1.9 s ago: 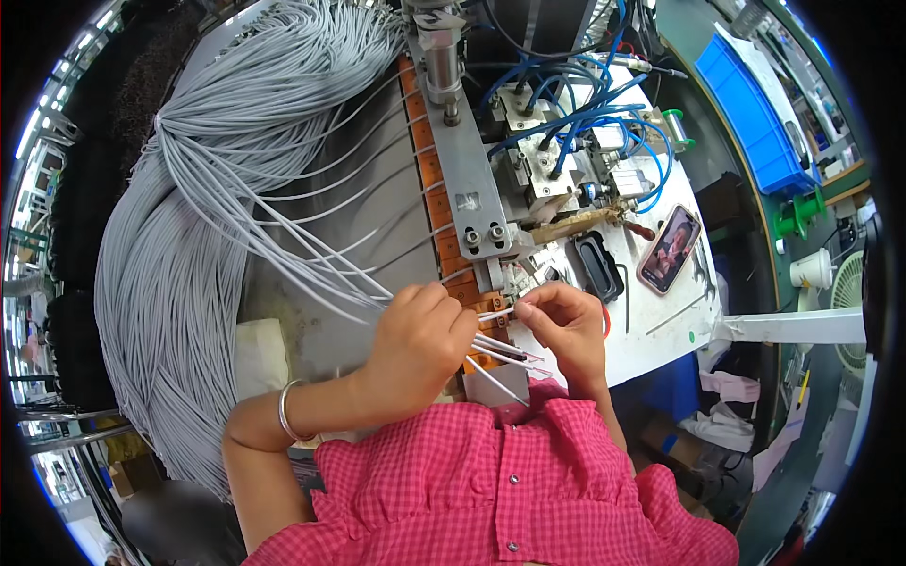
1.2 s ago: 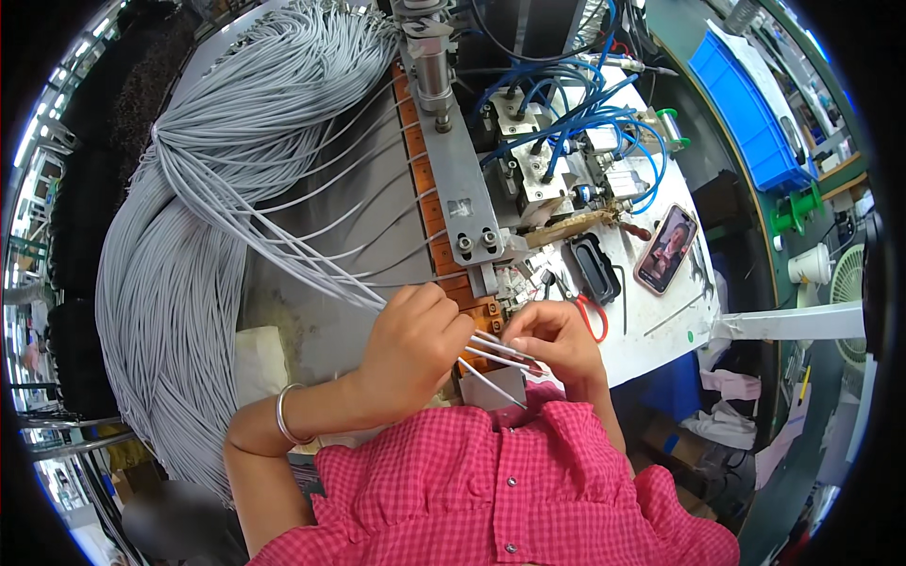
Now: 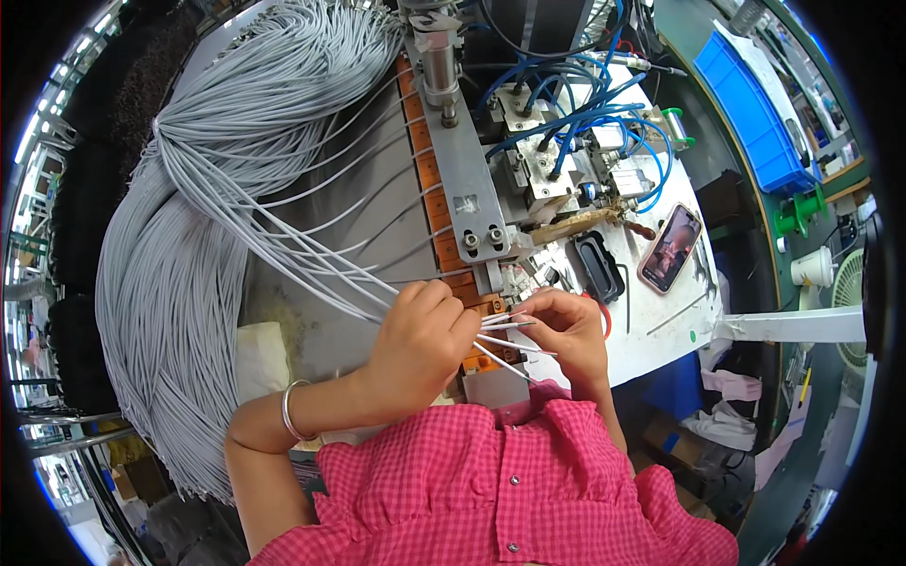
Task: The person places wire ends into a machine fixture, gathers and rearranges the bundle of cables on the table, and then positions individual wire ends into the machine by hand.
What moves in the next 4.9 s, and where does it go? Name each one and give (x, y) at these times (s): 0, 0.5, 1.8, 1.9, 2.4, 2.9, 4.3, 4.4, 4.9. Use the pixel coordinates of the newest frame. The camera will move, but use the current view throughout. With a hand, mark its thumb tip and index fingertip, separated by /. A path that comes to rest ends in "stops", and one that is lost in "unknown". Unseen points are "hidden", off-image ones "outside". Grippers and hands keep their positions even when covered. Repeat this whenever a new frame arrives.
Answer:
left hand: (459, 342)/(472, 324) (449, 335)/(451, 329) (458, 342)/(473, 325) (454, 344)/(471, 323) (455, 339)/(468, 324) (467, 343)/(466, 341) (463, 347)/(469, 339) (465, 350)/(472, 342) (451, 342)/(462, 334)

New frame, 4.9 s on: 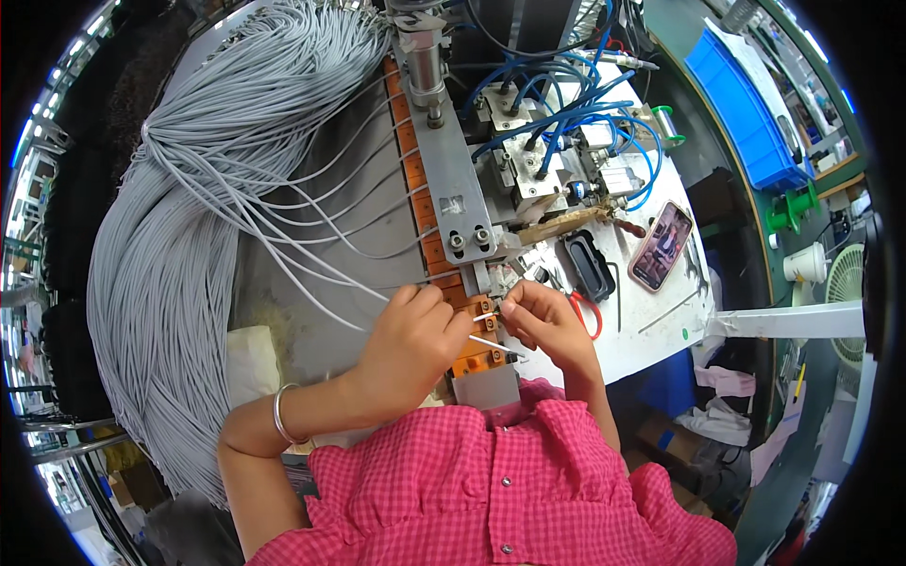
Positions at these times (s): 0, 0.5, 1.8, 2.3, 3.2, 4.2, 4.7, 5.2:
tied bundle of grey cables: (187, 173) (183, 174) (185, 169) (218, 161) (209, 125) (141, 168) (162, 212) (137, 218)
left hand: (440, 344)/(450, 336) (456, 336)/(467, 321) (439, 342)/(450, 335) (232, 75)/(219, 57) (112, 195)/(134, 188) (85, 275)/(74, 239) (126, 371)/(86, 341) (119, 410)/(84, 395)
right hand: (503, 305)/(508, 316) (514, 315)/(513, 309) (503, 304)/(508, 313) (516, 304)/(516, 295) (113, 173)/(150, 151) (137, 225)/(148, 151) (176, 252)/(162, 185) (155, 254)/(139, 189)

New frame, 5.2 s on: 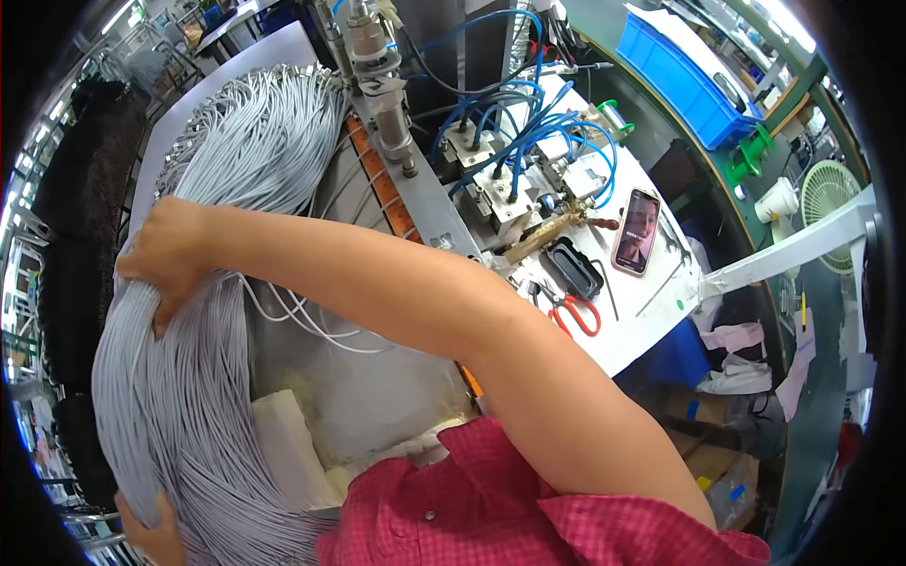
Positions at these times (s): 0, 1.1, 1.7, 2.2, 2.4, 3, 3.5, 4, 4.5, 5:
tied bundle of grey cables: hidden hidden hidden (96, 400) (74, 422) hidden hidden outside (163, 354) (163, 268)
left hand: (152, 494)/(112, 482) (112, 289)/(119, 286) (95, 293)/(100, 287) (89, 419)/(84, 415) (66, 438)/(69, 452) unknown
right hand: (168, 336)/(140, 275) (132, 340)/(133, 271) (135, 336)/(139, 271) (146, 324)/(139, 265) (152, 314)/(143, 266) (152, 281)/(150, 252) unknown

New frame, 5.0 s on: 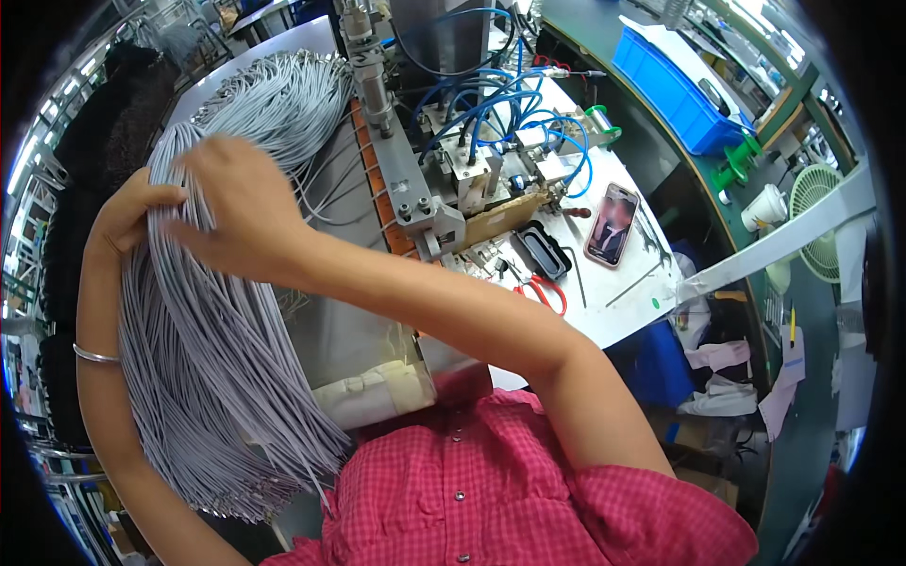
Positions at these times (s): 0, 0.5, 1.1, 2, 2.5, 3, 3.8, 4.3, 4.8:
tied bundle of grey cables: (177, 177) (208, 200) (232, 221) (201, 220) (202, 223) (213, 222) (206, 197) (210, 191) (224, 175)
left hand: (186, 184)/(191, 176) (205, 172)/(204, 168) (242, 167)/(210, 194) (189, 174)/(188, 158) (190, 167)/(189, 158) (213, 147)/(167, 156) (276, 366)/(283, 352) (380, 308)/(379, 304) (340, 253)/(342, 235)
right hand: (182, 212)/(203, 141) (331, 547)/(327, 511) (314, 542)/(317, 502) (250, 454)/(251, 423) (350, 542)/(351, 511) (225, 220)/(247, 219) (413, 348)/(396, 323) (506, 387)/(493, 338) (559, 429)/(543, 414)

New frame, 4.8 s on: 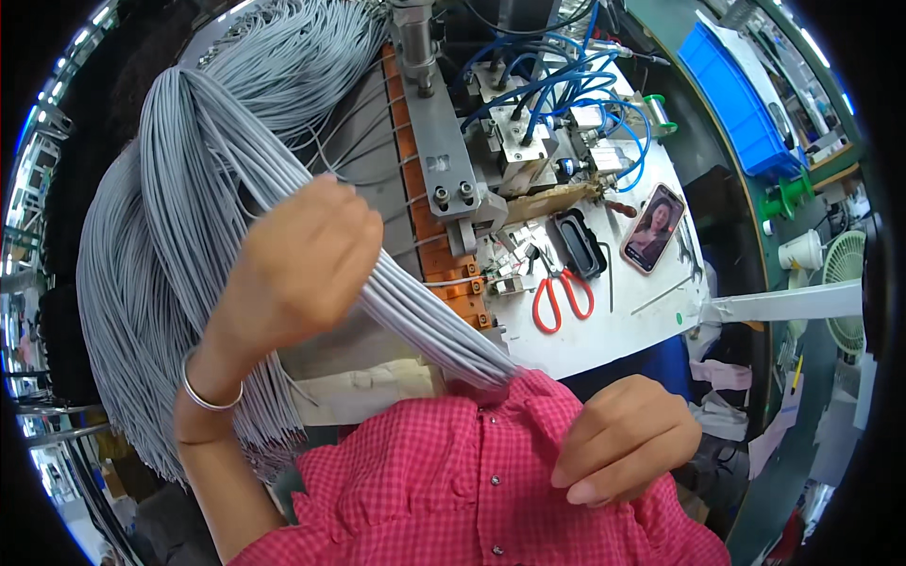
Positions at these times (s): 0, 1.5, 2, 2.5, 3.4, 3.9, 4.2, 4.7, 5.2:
left hand: (358, 242)/(362, 221) (432, 316)/(440, 296) (433, 320)/(439, 302) (432, 316)/(433, 305) (434, 313)/(446, 290) (433, 319)/(436, 305) (447, 312)/(446, 300) (443, 314)/(452, 288) (439, 311)/(445, 289)
right hand: (586, 501)/(576, 490) (501, 275)/(499, 266) (504, 291)/(500, 289) (492, 280)/(493, 285) (499, 288)/(495, 279) (498, 294)/(498, 289) (496, 277)/(499, 279) (512, 285)/(506, 272) (507, 308)/(503, 289)

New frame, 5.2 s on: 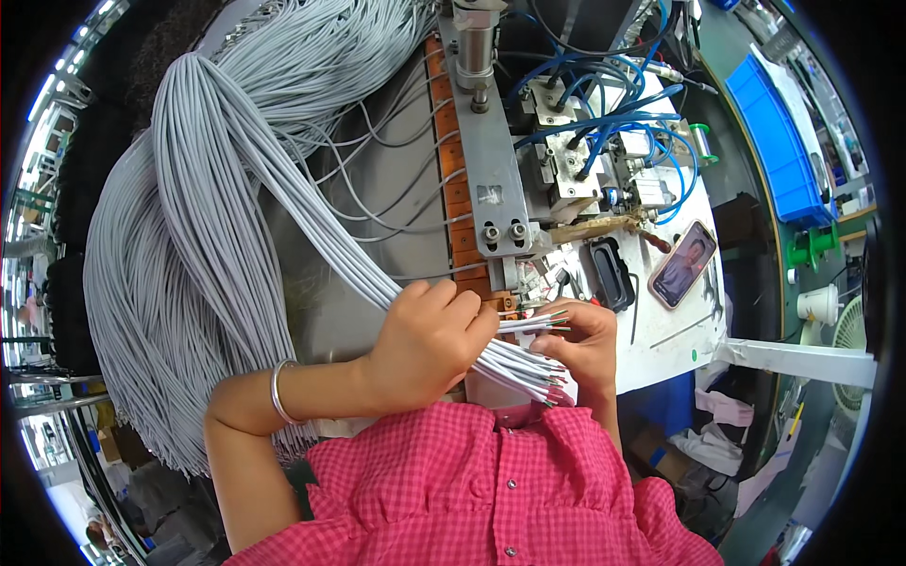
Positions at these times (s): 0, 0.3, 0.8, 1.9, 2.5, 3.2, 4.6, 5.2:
left hand: (469, 341)/(478, 320) (475, 345)/(485, 328) (452, 352)/(466, 339) (466, 345)/(464, 342) (462, 350)/(465, 341) (466, 342)/(467, 331) (463, 341)/(488, 316) (460, 343)/(469, 334)
right hand: (535, 341)/(534, 322) (536, 320)/(535, 306) (528, 346)/(526, 334) (535, 322)/(534, 308) (529, 334)/(529, 326) (527, 311)/(526, 316) (536, 317)/(539, 303) (526, 343)/(524, 335)

